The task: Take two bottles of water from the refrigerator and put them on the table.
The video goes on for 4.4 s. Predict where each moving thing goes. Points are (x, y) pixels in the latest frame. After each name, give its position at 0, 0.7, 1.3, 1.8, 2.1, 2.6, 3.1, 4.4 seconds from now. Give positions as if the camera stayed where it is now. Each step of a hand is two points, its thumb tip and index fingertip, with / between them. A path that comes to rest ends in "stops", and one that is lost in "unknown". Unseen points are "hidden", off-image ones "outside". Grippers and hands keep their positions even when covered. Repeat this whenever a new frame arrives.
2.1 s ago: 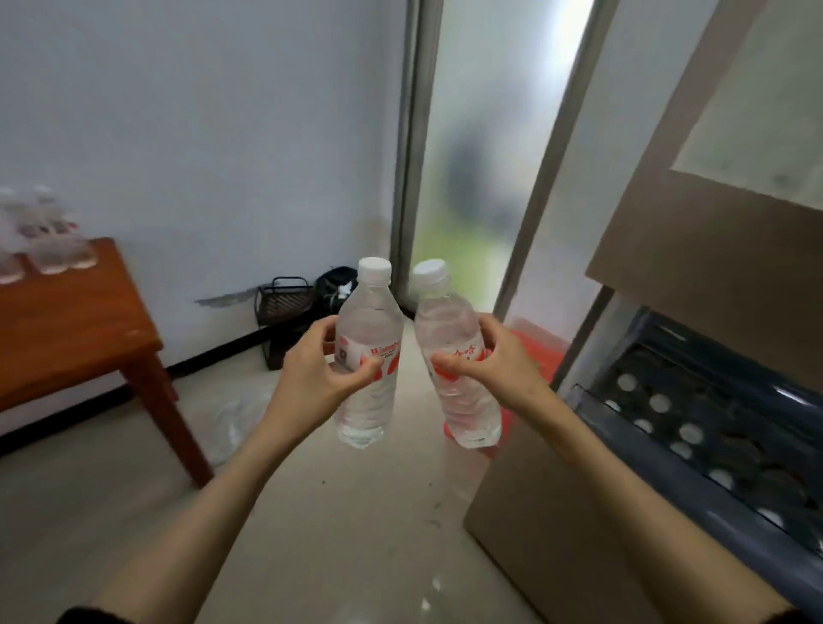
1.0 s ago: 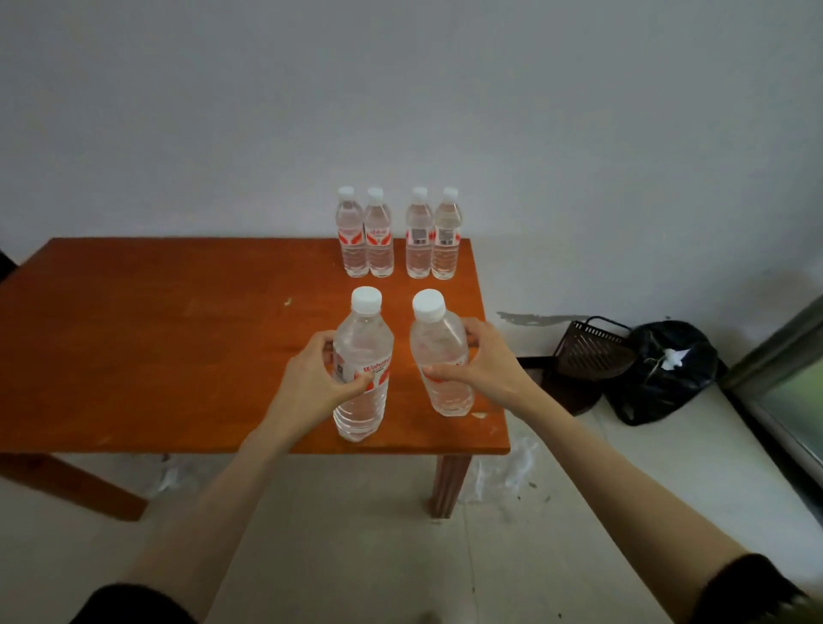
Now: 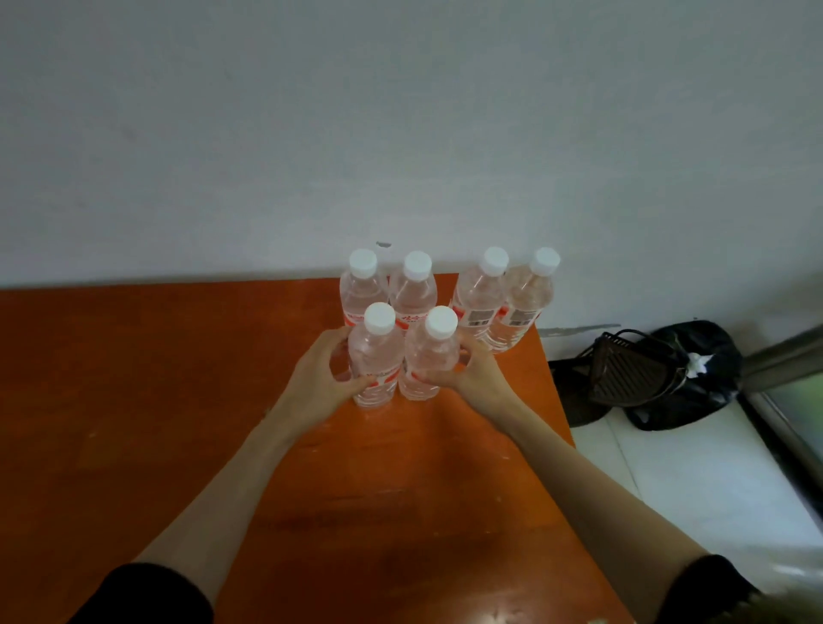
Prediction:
clear water bottle with red label: (375, 358) (369, 347) (381, 384) hidden hidden hidden hidden hidden
clear water bottle with red label: (430, 354) (421, 347) (442, 379) hidden hidden hidden hidden hidden
left hand: (381, 375)/(361, 321) (375, 367)/(355, 316) (521, 485)/(515, 402) unknown
right hand: (417, 374)/(430, 327) (411, 368)/(428, 321) (565, 491)/(600, 417) unknown

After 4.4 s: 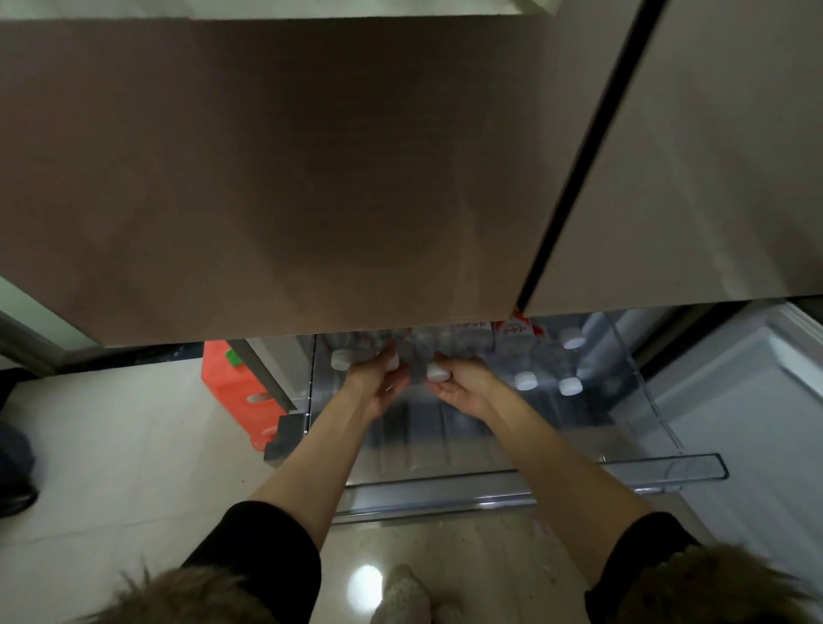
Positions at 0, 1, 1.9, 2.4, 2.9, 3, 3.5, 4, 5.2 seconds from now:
clear water bottle with red label: (390, 349) (389, 417) (396, 431) (387, 416) (374, 411) (367, 408) (258, 487) outside hidden
clear water bottle with red label: (435, 350) (492, 430) (454, 397) (455, 399) (457, 399) (460, 396) (402, 451) outside hidden
left hand: (394, 348)/(398, 352) (378, 394)/(344, 389) (424, 425)/(415, 395) (407, 412)/(381, 369) (386, 388)/(357, 361) (382, 390)/(351, 357) (262, 484)/(182, 481) unknown
right hand: (431, 359)/(431, 354) (506, 378)/(527, 382) (439, 372)/(457, 339) (437, 422)/(454, 357) (433, 405)/(458, 354) (436, 404)/(460, 346) (371, 505)/(381, 395) unknown

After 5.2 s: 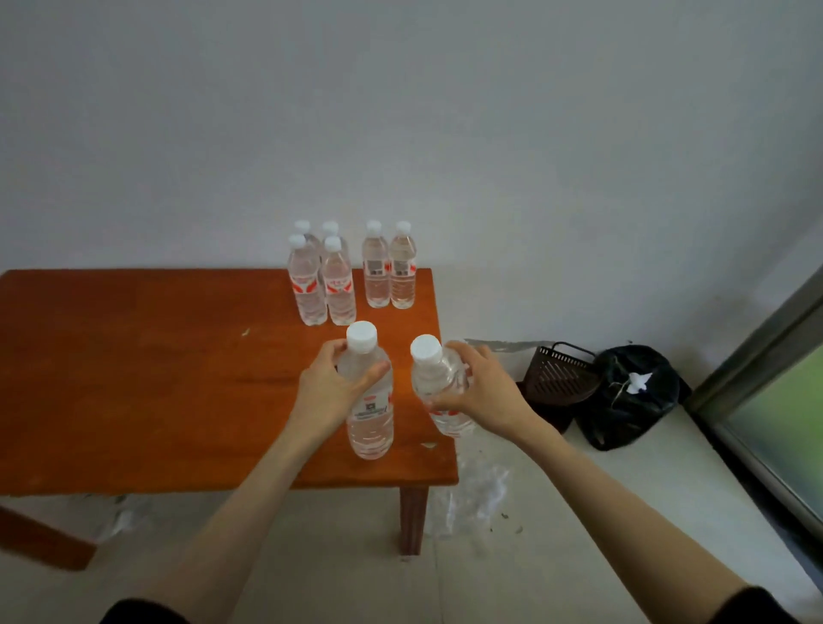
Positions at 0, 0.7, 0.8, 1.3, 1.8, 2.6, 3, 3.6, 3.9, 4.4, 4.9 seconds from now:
clear water bottle with red label: (366, 391) (372, 301) (373, 298) (378, 292) (376, 290) (370, 291) (370, 291) hidden hidden hidden hidden
clear water bottle with red label: (441, 386) (404, 287) (401, 284) (403, 279) (402, 280) (399, 280) (399, 280) hidden hidden hidden hidden
left hand: (386, 360)/(353, 334) (382, 268)/(365, 254) (383, 266)/(366, 252) (387, 260)/(371, 248) (383, 255)/(370, 243) (443, 266)/(443, 242) (623, 310)/(647, 262) unknown
right hand: (421, 402)/(441, 343) (390, 284)/(403, 261) (389, 282)/(401, 260) (389, 276)/(404, 257) (392, 276)/(407, 264) (460, 283)/(484, 258) (646, 356)/(727, 311) unknown

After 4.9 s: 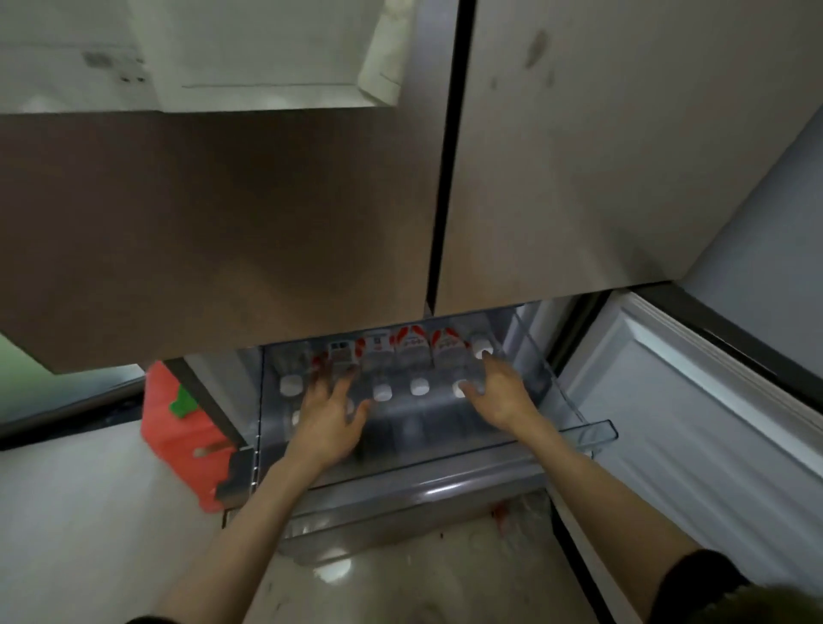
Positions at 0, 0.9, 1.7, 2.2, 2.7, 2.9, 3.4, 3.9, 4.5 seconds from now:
clear water bottle with red label: (292, 364) (293, 371) (315, 370) (356, 404) (388, 414) (391, 412) (383, 409) (379, 408) (130, 485)
clear water bottle with red label: (472, 329) (479, 344) (500, 345) (474, 390) (458, 404) (455, 400) (436, 399) (433, 403) (321, 462)
left hand: (369, 398)/(357, 363) (311, 379)/(306, 374) (319, 378)/(296, 389) (322, 376)/(297, 388) (386, 363)/(355, 364) (398, 377)/(371, 359) (405, 417)/(364, 370) (398, 415)/(355, 377) (105, 490)/(24, 426)
right hand: (461, 383)/(480, 354) (468, 372)/(471, 368) (486, 348)/(513, 343) (455, 357)/(479, 344) (435, 371)/(455, 355) (439, 383)/(444, 351) (429, 413)/(424, 363) (421, 422)/(424, 374) (303, 490)/(302, 357)

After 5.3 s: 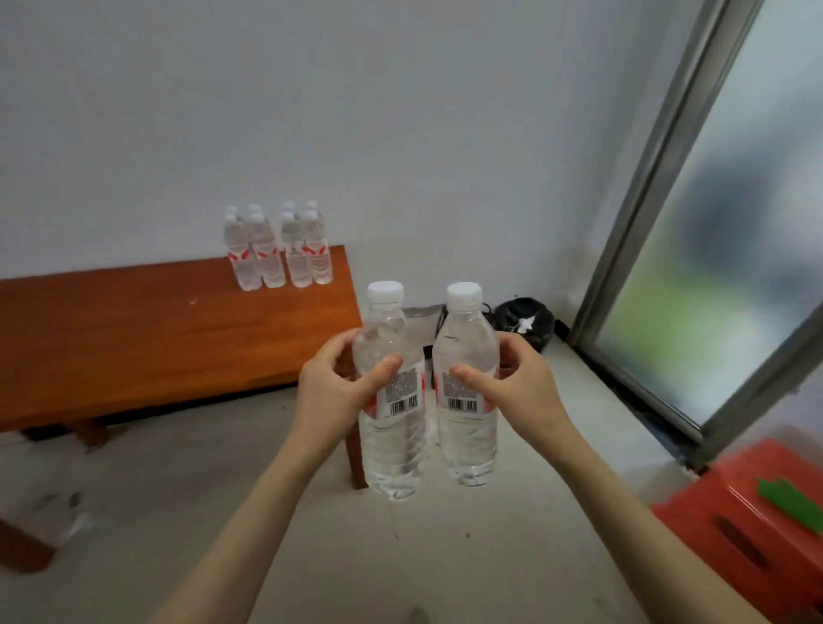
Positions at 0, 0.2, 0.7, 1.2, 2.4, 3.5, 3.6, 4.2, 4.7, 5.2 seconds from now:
clear water bottle with red label: (390, 391) (313, 340) (223, 270) (203, 249) (223, 249) (190, 231) (190, 231) hidden hidden hidden
clear water bottle with red label: (465, 385) (375, 329) (281, 255) (244, 243) (249, 247) (214, 229) (214, 229) hidden hidden hidden
left hand: (398, 358)/(381, 332) (320, 318)/(306, 301) (234, 257)/(214, 247) (218, 251)/(211, 247) (227, 248)/(220, 238) (302, 229)/(318, 192) (332, 243)/(344, 199) (701, 574)/(792, 477) outside outside
right hand: (449, 370)/(470, 341) (366, 324)/(385, 305) (271, 263)/(283, 242) (237, 252)/(257, 240) (252, 256)/(260, 246) (324, 245)/(362, 197) (346, 258)/(389, 204) outside unknown

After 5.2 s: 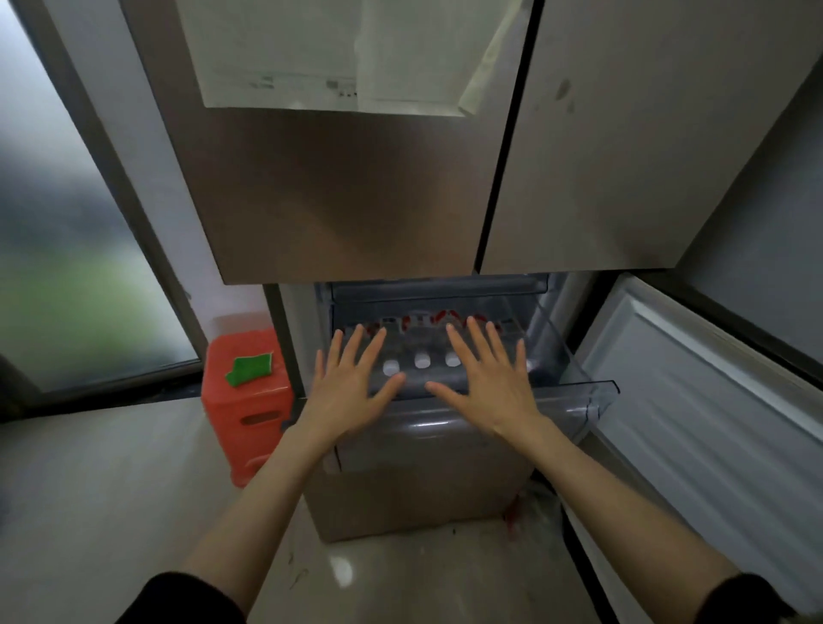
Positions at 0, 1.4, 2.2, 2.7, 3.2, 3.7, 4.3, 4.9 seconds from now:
clear water bottle with red label: hidden (363, 354) (381, 355) (371, 363) (371, 354) (370, 344) (242, 499) hidden
clear water bottle with red label: (391, 342) (397, 347) (427, 344) (429, 358) (427, 358) (429, 341) (386, 410) hidden
left hand: (401, 373)/(382, 323) (376, 371)/(367, 378) (375, 323)/(357, 327) (368, 333)/(351, 330) (377, 323)/(365, 324) (379, 322)/(370, 313) (180, 454)/(180, 434) unknown
right hand: (427, 381)/(450, 320) (391, 357)/(393, 362) (436, 329)/(444, 320) (410, 335)/(421, 321) (406, 351)/(420, 326) (411, 337)/(417, 310) (349, 405)/(345, 341) unknown

